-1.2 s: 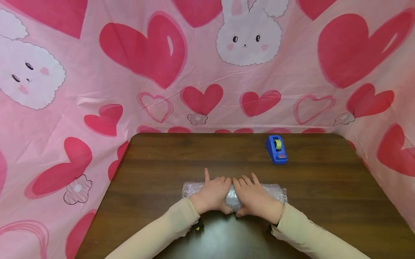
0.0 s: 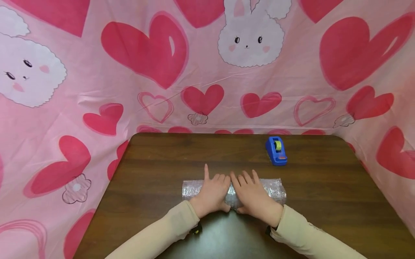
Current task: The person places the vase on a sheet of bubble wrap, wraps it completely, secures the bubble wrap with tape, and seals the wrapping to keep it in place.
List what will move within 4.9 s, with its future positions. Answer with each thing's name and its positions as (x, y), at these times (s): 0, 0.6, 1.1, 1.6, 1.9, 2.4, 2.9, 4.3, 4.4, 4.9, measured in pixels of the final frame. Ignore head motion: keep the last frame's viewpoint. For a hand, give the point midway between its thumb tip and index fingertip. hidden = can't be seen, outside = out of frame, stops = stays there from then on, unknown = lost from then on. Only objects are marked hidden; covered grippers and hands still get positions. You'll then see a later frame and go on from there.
bubble-wrapped vase: (233, 194) (233, 194) (232, 192) (232, 191) (230, 190) (230, 186) (225, 186) (227, 191) stops
left hand: (230, 196) (231, 195) (228, 194) (228, 194) (227, 193) (228, 189) (223, 183) (227, 188) stops
right hand: (235, 196) (235, 197) (233, 195) (235, 193) (236, 177) (273, 155) (280, 156) (283, 154) stops

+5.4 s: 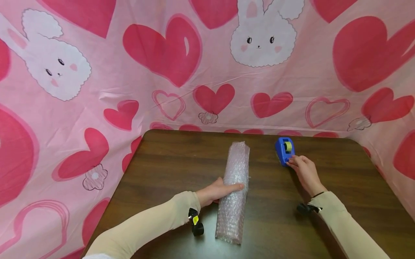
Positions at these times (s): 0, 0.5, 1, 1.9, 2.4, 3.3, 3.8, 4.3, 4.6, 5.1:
strip of clear tape: (290, 156) (293, 154) (293, 155) (291, 158) (291, 159) (291, 161) (291, 162) (291, 164) (286, 164) (277, 160)
right hand: (296, 160) (298, 156) (299, 154) (296, 159) (296, 159) (293, 164) (293, 166) (294, 169) (289, 166) (279, 161)

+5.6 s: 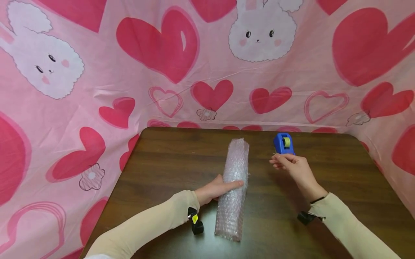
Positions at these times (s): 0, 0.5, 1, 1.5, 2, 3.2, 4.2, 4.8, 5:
strip of clear tape: (273, 155) (268, 157) (265, 157) (262, 159) (254, 162) (240, 170) (243, 177) stops
right hand: (276, 157) (271, 158) (267, 160) (264, 161) (259, 166) (241, 172) (246, 180) stops

